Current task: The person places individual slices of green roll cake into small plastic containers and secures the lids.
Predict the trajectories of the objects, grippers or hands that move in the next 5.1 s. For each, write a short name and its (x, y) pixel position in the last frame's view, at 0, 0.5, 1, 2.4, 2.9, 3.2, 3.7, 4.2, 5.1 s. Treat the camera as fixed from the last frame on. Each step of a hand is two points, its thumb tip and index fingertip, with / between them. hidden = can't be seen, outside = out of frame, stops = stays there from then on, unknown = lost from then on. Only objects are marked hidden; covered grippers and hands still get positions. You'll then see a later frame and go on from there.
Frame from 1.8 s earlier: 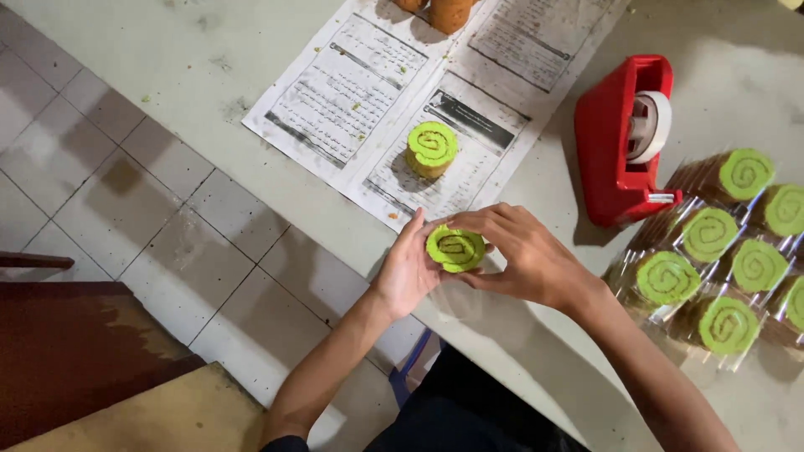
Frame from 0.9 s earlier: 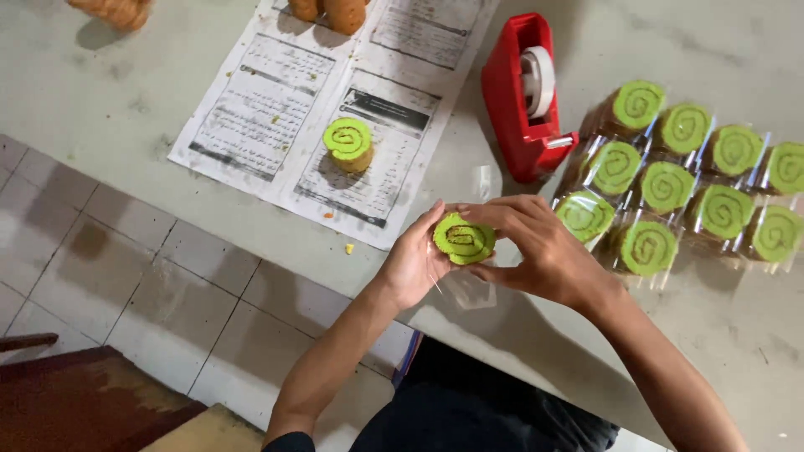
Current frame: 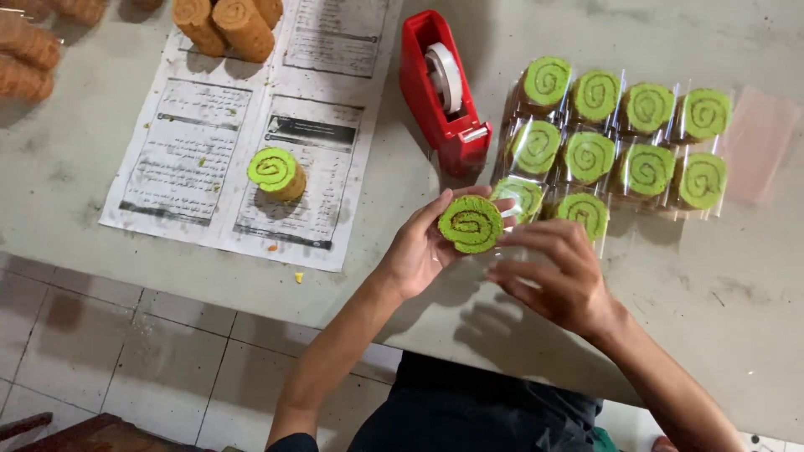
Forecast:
green roll cake slice: (470, 225) (474, 230) (489, 239) (543, 235) (540, 235) (540, 239) (551, 238) (538, 237) (528, 240)
clear plastic wrapper: (471, 232) (472, 233) (484, 239) (544, 232) (541, 233) (540, 236) (551, 238) (538, 237) (528, 240)
left hand: (450, 190)/(491, 187) (456, 205)/(490, 196) (462, 210)/(496, 192) (538, 228)/(549, 208) (537, 231)/(548, 201) (537, 233)/(545, 196) (534, 276)/(552, 199) (530, 242)/(541, 216) (517, 244)/(530, 215)
right hand: (491, 277)/(490, 272) (486, 232)/(500, 226) (497, 240)/(539, 188) (567, 241)/(566, 232) (552, 243)/(586, 204) (551, 250)/(578, 208) (559, 252)/(587, 209) (552, 249)/(573, 208) (556, 249)/(562, 240)

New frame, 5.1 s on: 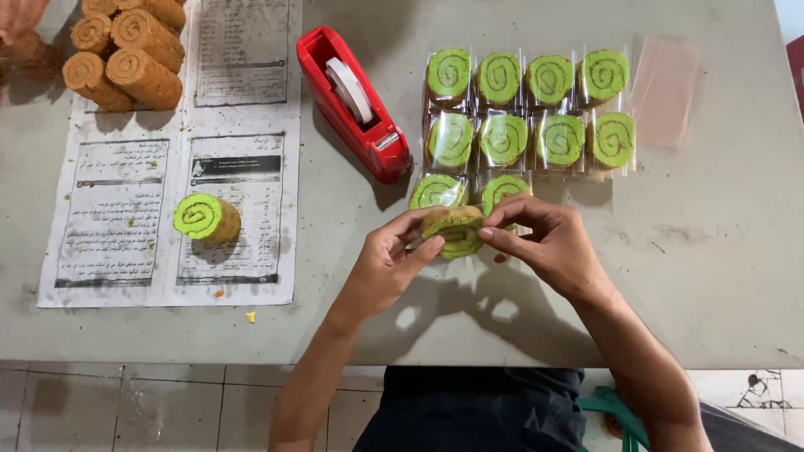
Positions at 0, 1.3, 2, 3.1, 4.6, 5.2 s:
green roll cake slice: (454, 231) (364, 209) (347, 199) stops
clear plastic wrapper: (454, 231) (364, 207) (346, 196) (350, 198) stops
left hand: (441, 238)/(450, 206) (351, 219)/(362, 191) (334, 205)/(338, 185) (337, 207)/(341, 184) (340, 210)/(345, 185) (346, 211)/(350, 185)
right hand: (482, 234)/(488, 224) (472, 165)/(472, 152) (379, 120)/(383, 127) (398, 151)/(405, 163) (360, 225)/(350, 188) (355, 222)/(345, 195)

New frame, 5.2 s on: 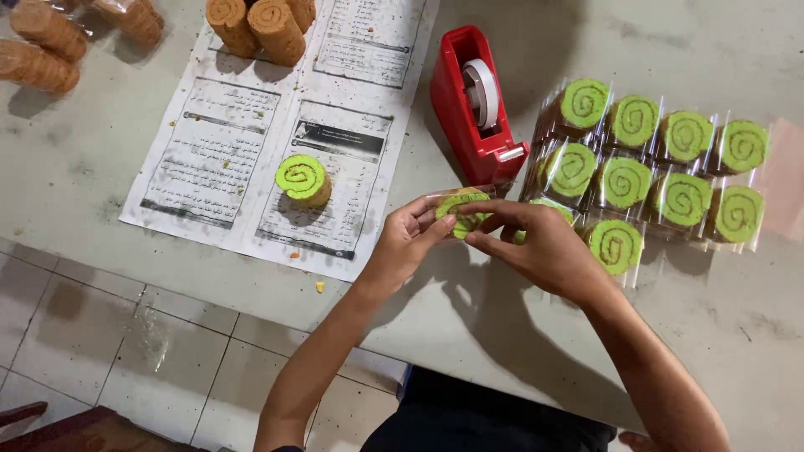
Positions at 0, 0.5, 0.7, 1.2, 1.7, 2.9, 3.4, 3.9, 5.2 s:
green roll cake slice: (462, 212) (457, 208) (458, 209) (484, 215) (601, 242) (679, 269) (638, 263) (636, 258) (643, 261)
clear plastic wrapper: (462, 211) (457, 206) (458, 206) (481, 215) (600, 241) (678, 269) (635, 265) (634, 261) (641, 263)
left hand: (460, 219)/(463, 194) (450, 212)/(452, 187) (447, 213)/(450, 190) (472, 224)/(476, 198) (579, 268)/(576, 235) (536, 224)/(534, 212) (542, 239)/(534, 218) (530, 228)/(523, 217) (462, 201)/(458, 196)
right hand: (469, 233)/(462, 202) (466, 259)/(459, 214) (471, 270)/(462, 233) (527, 269)/(534, 226) (625, 264)/(650, 228) (715, 262)/(701, 240) (669, 266)/(683, 244) (667, 262)/(674, 255) outside

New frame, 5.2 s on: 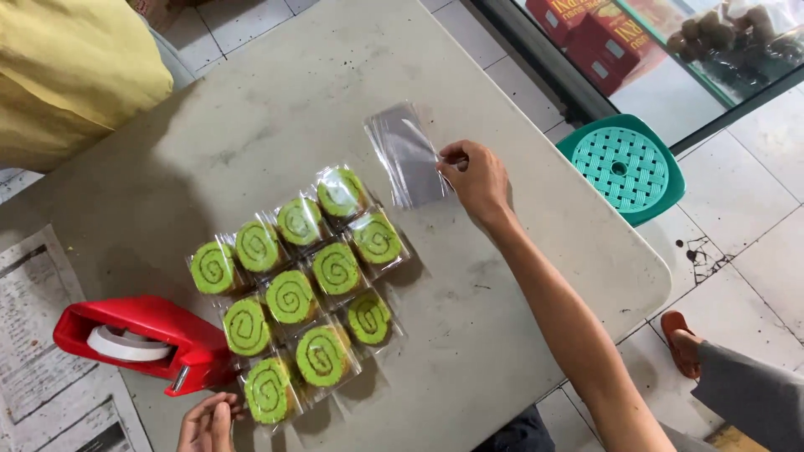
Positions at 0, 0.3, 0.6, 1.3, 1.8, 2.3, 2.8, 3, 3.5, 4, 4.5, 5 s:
clear plastic wrapper: (415, 156) (417, 155) (439, 149) (341, 321) (254, 445) outside outside outside outside outside outside outside
left hand: (222, 402)/(222, 396) (224, 403)/(225, 396) (225, 404)/(225, 396) outside/(211, 421) outside/(240, 414) outside outside outside outside outside outside outside
right hand: (438, 164)/(441, 158) (447, 159)/(443, 158) (462, 146)/(456, 149) (358, 315)/(350, 311) (276, 439)/(270, 420) outside outside outside outside outside outside outside

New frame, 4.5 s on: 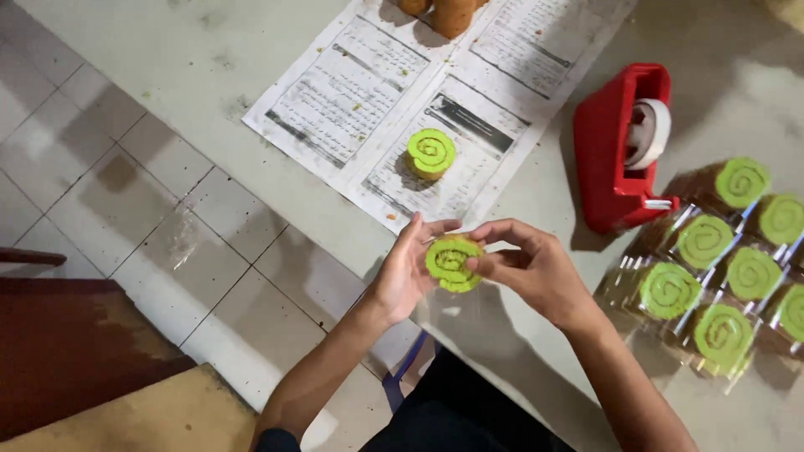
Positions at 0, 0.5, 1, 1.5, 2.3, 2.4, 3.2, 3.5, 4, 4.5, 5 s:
green roll cake slice: (455, 262) (537, 279) (639, 304) (666, 310) (650, 307) (650, 307) (663, 326) (664, 328) (670, 332) (663, 336) (675, 344)
clear plastic wrapper: (450, 274) (531, 288) (636, 318) (671, 317) (662, 309) (661, 310) (673, 321) (674, 322) (683, 326) (678, 328) (692, 342)
left hand: (412, 217)/(453, 225) (512, 229)/(544, 245) (633, 262)/(660, 271) (671, 267)/(691, 280) (670, 270)/(694, 280) (669, 271)/(695, 282) (688, 295)/(703, 301) (686, 299)/(701, 302) (708, 323)/(714, 309) (690, 336)/(697, 313) (713, 360)/(725, 324)
right hand: (467, 268)/(472, 235) (553, 322)/(572, 260) (657, 346)/(704, 295) (675, 360)/(745, 313) (669, 358)/(678, 359) (666, 357)/(676, 358) (699, 351)/(708, 353) (696, 345)/(709, 353) (701, 348)/(713, 358) (704, 356)/(729, 350) (707, 361)/(742, 343)

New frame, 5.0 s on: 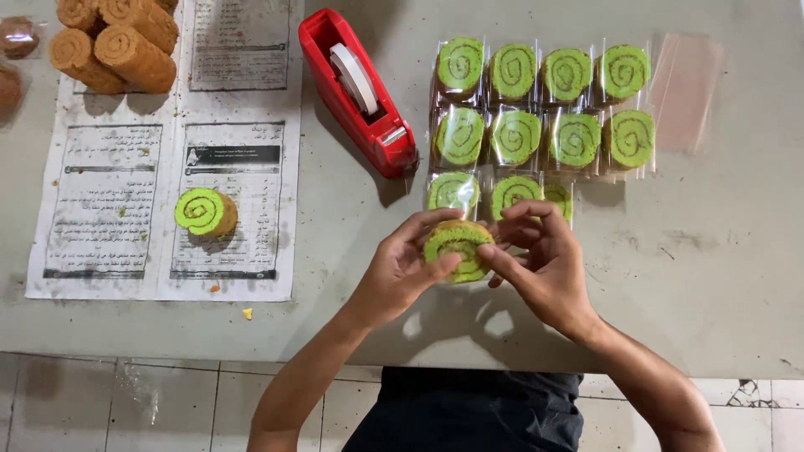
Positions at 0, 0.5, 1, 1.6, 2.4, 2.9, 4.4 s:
green roll cake slice: (459, 251) (472, 273) (474, 270) (460, 257) (461, 253) (463, 248) (341, 177)
clear plastic wrapper: (456, 246) (473, 265) (475, 261) (456, 252) (456, 248) (461, 245) (340, 175)
left hand: (457, 262)/(465, 216) (467, 277)/(475, 232) (468, 270)/(477, 233) (458, 258)/(465, 214) (455, 256)/(449, 201) (454, 264)/(460, 221) (329, 182)/(333, 158)
right hand: (483, 251)/(506, 214) (517, 224)/(524, 181) (495, 245)/(496, 237) (479, 266)/(474, 257) (482, 258)/(494, 210) (488, 252)/(504, 204) (383, 116)/(384, 127)

